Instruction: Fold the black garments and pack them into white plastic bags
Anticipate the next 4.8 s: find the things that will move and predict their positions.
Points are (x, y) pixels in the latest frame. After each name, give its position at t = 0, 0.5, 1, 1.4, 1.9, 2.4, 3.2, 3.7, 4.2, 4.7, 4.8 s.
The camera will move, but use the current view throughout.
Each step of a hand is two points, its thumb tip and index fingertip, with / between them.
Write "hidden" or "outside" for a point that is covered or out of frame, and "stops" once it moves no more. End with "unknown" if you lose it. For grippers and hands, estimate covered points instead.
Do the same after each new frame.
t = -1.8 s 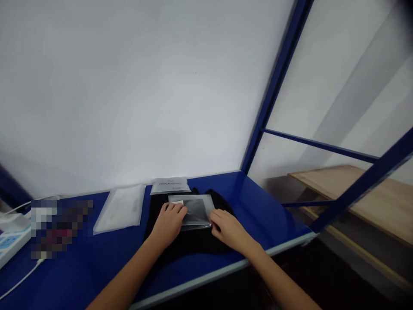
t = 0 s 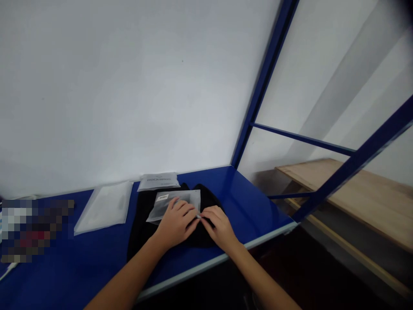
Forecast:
frosted plastic bag with logo: (176, 205) (174, 204) (178, 204) (180, 202) (172, 214) (172, 213) (172, 209) (154, 179) (158, 178) stops
black garment: hidden hidden hidden hidden hidden hidden hidden hidden (175, 218) (175, 225) (176, 228)
left hand: (197, 218)/(198, 215) (192, 215)/(195, 216) (185, 215)/(189, 215) (162, 208)/(167, 207) (146, 193)/(146, 189) (171, 217)/(169, 201) (156, 223)/(171, 211) (139, 192)/(152, 178) (154, 244)/(163, 230) (130, 254)/(136, 246) (128, 249)/(135, 239)
right hand: (203, 218)/(199, 216) (200, 212)/(196, 216) (209, 209)/(200, 214) (211, 203)/(206, 207) (197, 189)/(200, 193) (172, 222)/(170, 202) (186, 225)/(172, 206) (166, 184)/(157, 175) (190, 229)/(184, 215) (209, 226)/(204, 226) (213, 223)/(206, 223)

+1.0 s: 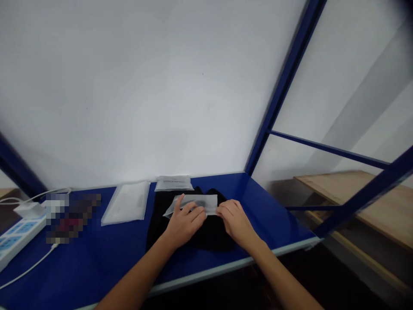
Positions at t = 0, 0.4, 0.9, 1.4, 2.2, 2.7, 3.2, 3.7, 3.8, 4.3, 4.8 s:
frosted plastic bag with logo: (194, 205) (197, 203) (188, 214) (187, 214) (186, 209) (169, 180) (173, 179) stops
black garment: hidden hidden hidden hidden hidden hidden (190, 219) (190, 225) (193, 228) (186, 229) (184, 221)
left hand: (201, 217)/(204, 217) (179, 207)/(184, 207) (165, 192)/(165, 188) (186, 217)/(183, 202) (172, 221)/(186, 212) (156, 191)/(168, 179) (171, 241)/(179, 229) (151, 246)/(155, 240) (150, 241)/(155, 233) (144, 212)/(143, 214) (158, 223)/(160, 213)
right hand: (224, 213)/(215, 216) (227, 206)/(222, 210) (212, 193)/(214, 196) (186, 222)/(185, 203) (200, 227)/(186, 207) (181, 186)/(172, 176) (205, 231)/(198, 217) (224, 230)/(218, 229) (228, 227)/(221, 227) (218, 218)/(216, 215) (209, 211)/(208, 200)

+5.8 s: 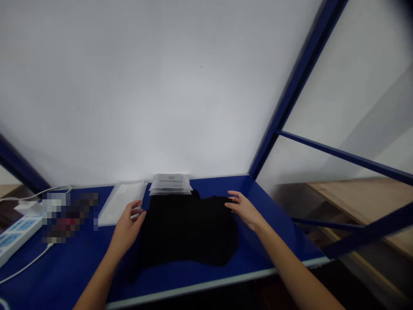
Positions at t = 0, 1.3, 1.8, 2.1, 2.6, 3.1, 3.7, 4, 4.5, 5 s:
black garment: (187, 229) (172, 228) (176, 202) (177, 204) (181, 219) (181, 218) (176, 217) (166, 212) (172, 213) (188, 192)
frosted plastic bag with logo: (122, 202) (122, 202) (122, 202) (122, 202) (122, 202) (122, 202) (122, 202) (122, 202) (120, 206) (158, 205)
left hand: (148, 210)/(142, 202) (180, 253)/(174, 223) (171, 195)/(175, 190) (163, 211)/(174, 200) (173, 216)/(174, 206) (172, 219)/(183, 214) (173, 211)/(176, 204) (161, 203)/(167, 202) (137, 202)/(136, 204) (157, 221)/(159, 223)
right hand: (225, 202)/(227, 192) (188, 224)/(178, 220) (184, 207)/(183, 196) (194, 212)/(183, 201) (191, 216)/(194, 211) (182, 237)/(181, 216) (179, 227)/(178, 206) (187, 216)/(163, 205) (182, 218)/(165, 208) (195, 194)/(189, 183)

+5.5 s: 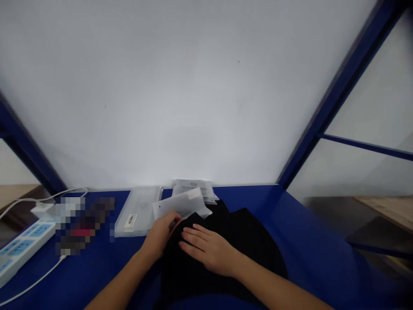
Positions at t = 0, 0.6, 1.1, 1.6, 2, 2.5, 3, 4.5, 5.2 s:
black garment: (192, 229) (192, 229) (196, 235) (186, 256) (189, 261) (193, 248) (193, 246) (214, 245) (213, 249)
frosted plastic bag with logo: (181, 208) (182, 201) (199, 208) (192, 228) (184, 242) (187, 239) (188, 240) (217, 244) (213, 246)
left hand: (180, 224)/(183, 225) (187, 226)/(195, 224) (182, 231)/(185, 232) (175, 256)/(179, 260) (170, 265)/(182, 253) (196, 249)/(195, 251) (183, 251)/(191, 250) (175, 225)/(178, 225) (213, 249)/(212, 227)
right hand: (194, 249)/(179, 245) (206, 233)/(191, 225) (211, 227)/(199, 218) (191, 248)/(189, 247) (215, 259)/(209, 250) (215, 255)/(210, 258) (218, 264)/(214, 268) (258, 232)/(259, 239) (213, 259)/(210, 230)

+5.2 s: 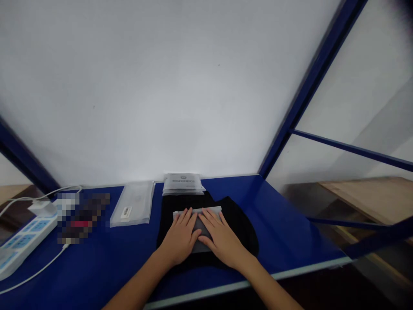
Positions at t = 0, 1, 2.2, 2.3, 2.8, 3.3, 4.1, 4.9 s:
black garment: (198, 230) (199, 228) (182, 183) stops
frosted plastic bag with logo: (198, 228) (199, 226) (183, 182) stops
black garment: hidden hidden (203, 237) (203, 237) (203, 237) (202, 236) (199, 253) (199, 246)
left hand: (199, 231)/(199, 214) (184, 248)/(200, 233) (178, 224)/(182, 210) (179, 225)/(183, 211) (177, 226)/(182, 214) (176, 284)/(183, 267) (152, 262)/(150, 255) (190, 249)/(191, 225)
right hand: (199, 238)/(196, 216) (211, 246)/(195, 224) (189, 192)/(188, 177) (192, 198)/(190, 182) (225, 233)/(217, 218) (236, 278)/(227, 257) (248, 260)/(243, 250) (214, 245)/(209, 218)

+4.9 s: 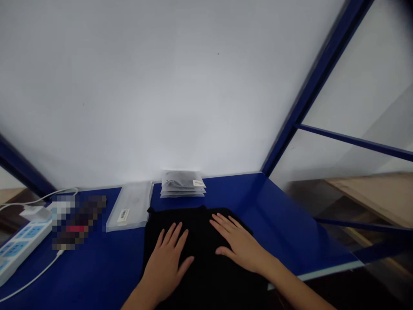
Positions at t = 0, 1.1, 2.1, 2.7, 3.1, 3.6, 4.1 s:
black garment: (200, 250) (202, 237) (186, 242) (189, 241) (187, 242) (195, 222) (184, 228)
left hand: (190, 255)/(190, 230) (159, 217)/(156, 209) (153, 246)/(155, 233) (159, 251)/(161, 234) (161, 246)/(160, 228) (168, 224)/(171, 210) (83, 242)/(52, 229)
right hand: (215, 251)/(209, 222) (239, 207)/(240, 199) (179, 220)/(169, 216) (217, 236)/(192, 229) (209, 243)/(192, 239) (195, 215)/(191, 207) (151, 274)/(143, 260)

